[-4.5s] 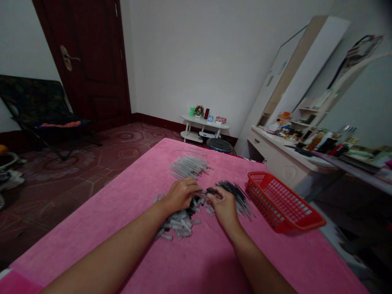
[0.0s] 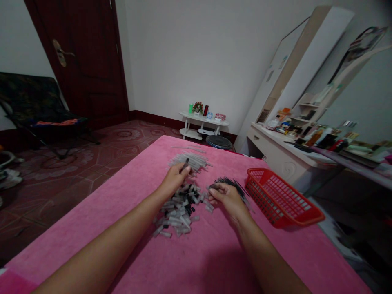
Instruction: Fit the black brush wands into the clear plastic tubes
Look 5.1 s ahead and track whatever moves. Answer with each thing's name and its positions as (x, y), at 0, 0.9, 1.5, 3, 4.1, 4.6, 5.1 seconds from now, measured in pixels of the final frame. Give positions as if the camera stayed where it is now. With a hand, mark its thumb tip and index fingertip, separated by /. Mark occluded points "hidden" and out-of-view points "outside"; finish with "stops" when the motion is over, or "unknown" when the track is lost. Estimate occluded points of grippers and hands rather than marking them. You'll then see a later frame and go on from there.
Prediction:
clear plastic tube: (184, 167) (191, 178) (198, 181) (272, 190) hidden hidden hidden
clear plastic tube: hidden hidden hidden hidden (187, 178) (191, 179) (196, 186)
left hand: (194, 170)/(193, 174) (187, 163)/(191, 167) (197, 175)/(194, 178) (176, 180)/(181, 179) (187, 178)/(192, 176) (189, 181)/(194, 179) (192, 186)/(199, 186)
right hand: (209, 190)/(210, 190) (205, 189)/(206, 190) (215, 188)/(210, 188) (275, 185)/(279, 190) (225, 193)/(221, 190) (225, 193)/(220, 189) (220, 193)/(215, 191)

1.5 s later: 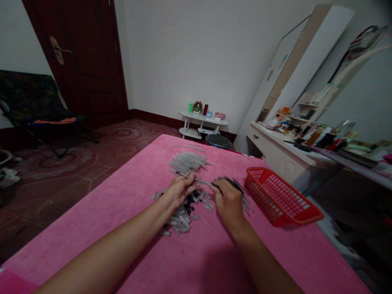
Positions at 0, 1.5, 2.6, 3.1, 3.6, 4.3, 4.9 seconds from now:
clear plastic tube: (197, 180) (271, 189) hidden hidden hidden hidden hidden
clear plastic tube: hidden hidden (187, 177) (190, 178) (196, 185) (176, 167) (194, 183)
left hand: (196, 174)/(194, 177) (176, 179)/(181, 178) (186, 177)/(191, 175) (189, 180)/(193, 178) (192, 185)/(199, 185) (183, 166)/(182, 163) (194, 184)/(199, 183)
right hand: (214, 187)/(210, 187) (274, 184)/(278, 189) (224, 192)/(220, 189) (225, 191)/(219, 188) (219, 192)/(215, 190) (194, 209)/(193, 207) (209, 192)/(208, 190)

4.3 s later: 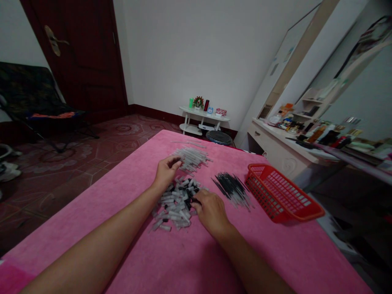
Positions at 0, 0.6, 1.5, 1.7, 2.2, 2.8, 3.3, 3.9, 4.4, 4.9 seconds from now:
clear plastic tube: (176, 163) (194, 178) (199, 184) (199, 185) (200, 185) (201, 185) (201, 186) (201, 186) (198, 181) (198, 180)
left hand: (183, 161)/(182, 158) (194, 180)/(200, 179) (196, 185)/(202, 184) (197, 185)/(202, 184) (197, 185)/(203, 184) (197, 186)/(203, 185) (197, 186)/(203, 187) (197, 186)/(204, 187) (193, 181)/(200, 180) (193, 181)/(200, 179)
right hand: (195, 204)/(193, 203) (210, 188)/(208, 185) (211, 188)/(209, 186) (210, 187)/(209, 187) (210, 186)/(209, 189) (209, 187)/(211, 194) (209, 187)/(211, 197) (209, 187)/(210, 198) (195, 208)/(197, 208) (214, 192)/(213, 187)

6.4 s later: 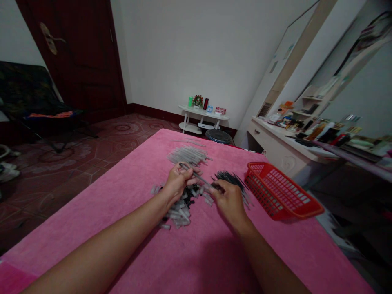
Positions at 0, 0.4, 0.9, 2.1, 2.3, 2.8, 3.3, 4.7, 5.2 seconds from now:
clear plastic tube: (195, 176) (198, 177) (219, 166) hidden hidden hidden hidden hidden hidden
clear plastic tube: hidden hidden hidden hidden hidden (185, 168) (189, 172) (191, 175) (195, 180)
thin black wand: hidden hidden hidden hidden (219, 184) (211, 178) (209, 181) hidden hidden
left hand: (197, 169)/(189, 168) (197, 172)/(191, 167) (193, 163)/(196, 161) (178, 175)/(183, 173) (179, 175)/(181, 174) (181, 171)/(188, 168) (184, 174)/(191, 171) (186, 177)/(196, 175) (188, 179)/(200, 180)
right hand: (211, 188)/(210, 190) (215, 193)/(215, 196) (230, 176)/(232, 186) (225, 195)/(228, 193) (228, 195)/(229, 195) (224, 187)/(220, 186) (224, 188)/(219, 186) (209, 191)/(207, 188) (209, 190)/(207, 187)

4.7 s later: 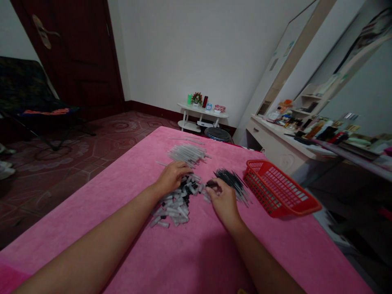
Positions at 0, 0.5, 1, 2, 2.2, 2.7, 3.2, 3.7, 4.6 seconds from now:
clear plastic tube: (189, 173) (194, 177) (196, 180) (198, 182) (198, 182) (199, 184) (198, 183) (181, 159) (194, 172)
left hand: (185, 174)/(194, 173) (187, 177)/(198, 178) (189, 179)/(199, 180) (190, 180)/(200, 181) (190, 180)/(200, 181) (190, 181)/(200, 183) (190, 181)/(199, 183) (187, 164)/(184, 159) (199, 169)/(191, 166)
right hand: (208, 188)/(206, 186) (208, 187)/(206, 185) (209, 186)/(208, 186) (207, 186)/(208, 191) (207, 186)/(208, 192) (208, 185)/(209, 197) (208, 185)/(208, 197) (208, 196)/(209, 195) (210, 187)/(208, 186)

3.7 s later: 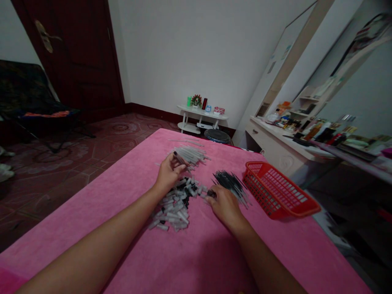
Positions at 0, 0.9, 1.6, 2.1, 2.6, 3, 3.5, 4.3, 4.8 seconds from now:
clear plastic tube: (181, 161) (193, 174) (194, 178) (198, 179) (280, 175) hidden hidden hidden hidden
clear plastic tube: hidden hidden hidden hidden (173, 170) (175, 170) (184, 173) (191, 179) (176, 161)
thin black wand: hidden hidden hidden hidden hidden hidden (216, 180) (209, 184) hidden
left hand: (186, 166)/(184, 161) (198, 171)/(191, 168) (200, 181)/(191, 175) (204, 182)/(199, 176) (170, 168)/(172, 167) (172, 171)/(176, 169) (182, 174)/(188, 172) (186, 178)/(194, 179) (178, 163)/(181, 159)
right hand: (208, 198)/(208, 196) (209, 189)/(208, 188) (209, 193)/(209, 193) (210, 190)/(213, 197) (285, 176)/(287, 182) (238, 184)/(237, 183) (226, 188)/(224, 188) (224, 188)/(218, 186) (213, 187)/(210, 188)

